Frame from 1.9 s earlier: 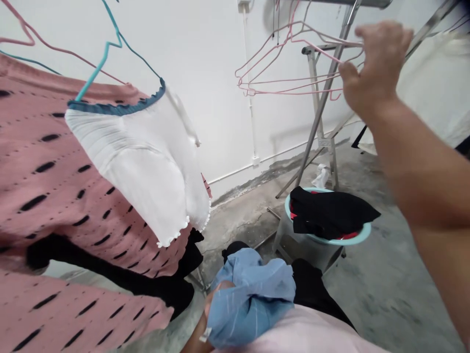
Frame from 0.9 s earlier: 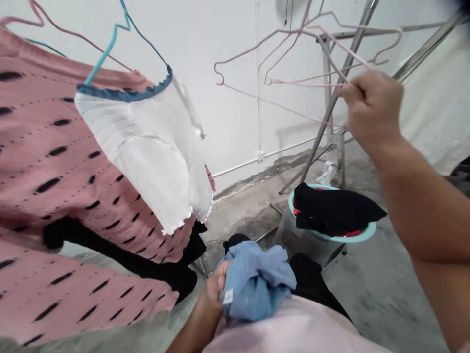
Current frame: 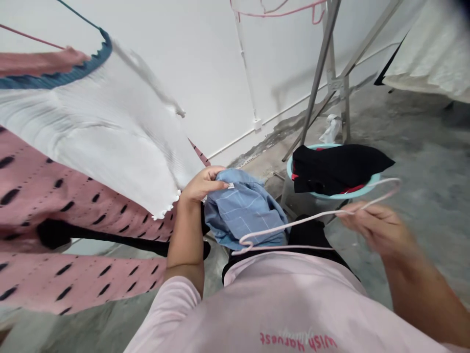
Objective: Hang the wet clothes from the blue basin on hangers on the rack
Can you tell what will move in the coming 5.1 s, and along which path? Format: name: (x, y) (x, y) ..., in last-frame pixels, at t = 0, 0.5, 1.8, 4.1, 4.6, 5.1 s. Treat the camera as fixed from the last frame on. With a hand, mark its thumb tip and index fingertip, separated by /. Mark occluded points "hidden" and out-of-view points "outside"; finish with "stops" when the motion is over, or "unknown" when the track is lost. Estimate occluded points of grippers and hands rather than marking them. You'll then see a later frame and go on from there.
blue checked shirt: (242, 211) (248, 213) (301, 149) (222, 104) (229, 70) (229, 70)
pale pink wire hanger: (298, 205) (311, 209) (318, 148) outside outside hidden
left hand: (231, 186)/(229, 182) (235, 191)/(234, 186) (258, 231)/(258, 221) outside (278, 219)/(277, 221) (283, 234)/(283, 234)

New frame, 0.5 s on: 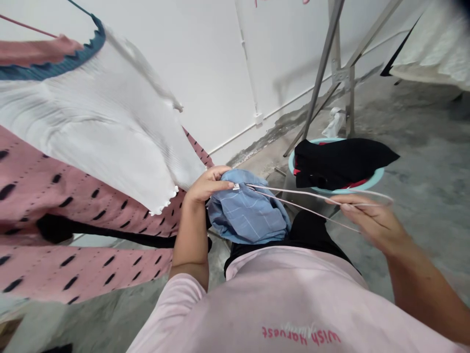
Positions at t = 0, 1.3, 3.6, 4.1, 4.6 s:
blue checked shirt: (248, 209) (304, 142) (220, 94) (227, 56) (227, 56)
pale pink wire hanger: (312, 204) (321, 142) outside outside hidden
left hand: (236, 186)/(234, 181) (259, 227)/(259, 216) outside (278, 214)/(278, 217) (283, 229)/(283, 229)
right hand: (342, 207)/(329, 205) (298, 139)/(297, 122) (244, 220)/(235, 201) (283, 198)/(282, 194) (312, 169)/(317, 164)

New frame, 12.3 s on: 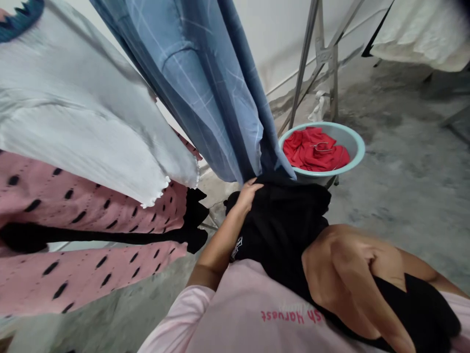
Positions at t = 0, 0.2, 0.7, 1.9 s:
black top with white-striped collar: (294, 240) (308, 260) (296, 239) (298, 219)
left hand: (264, 186)/(264, 182) (230, 184)/(229, 178) (256, 200)/(254, 190) (270, 210)/(257, 182)
right hand: (405, 323)/(398, 330) (416, 251)/(366, 239) (266, 210)/(266, 196) (299, 181)/(300, 172)

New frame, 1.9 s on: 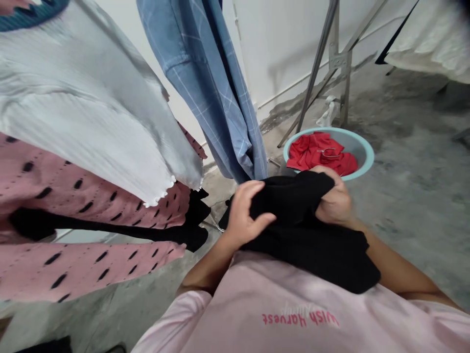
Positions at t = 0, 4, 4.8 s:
black top with white-striped collar: (305, 226) (321, 199) (298, 210)
bright pink wire hanger: hidden outside (394, 162)
left hand: (276, 214)/(264, 184) (210, 179)/(219, 174) (285, 198)/(285, 184)
right hand: (309, 186)/(310, 177) (469, 145)/(429, 155) (300, 180)/(305, 176)

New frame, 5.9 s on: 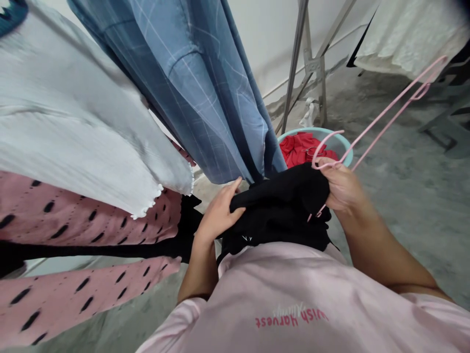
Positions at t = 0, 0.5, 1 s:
bright pink wire hanger: hidden (359, 140) (341, 211)
left hand: (245, 208)/(245, 179) (257, 192)/(263, 190) (243, 176)/(251, 174)

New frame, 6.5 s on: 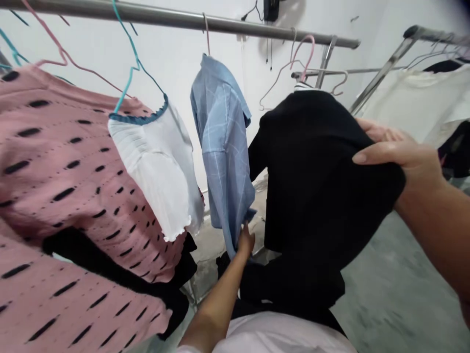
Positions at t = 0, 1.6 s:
black top with white-striped collar: (316, 191) (285, 145)
left hand: (257, 234)/(254, 222) (274, 299)/(277, 298)
right hand: (350, 152)/(321, 124) (319, 227)/(327, 214)

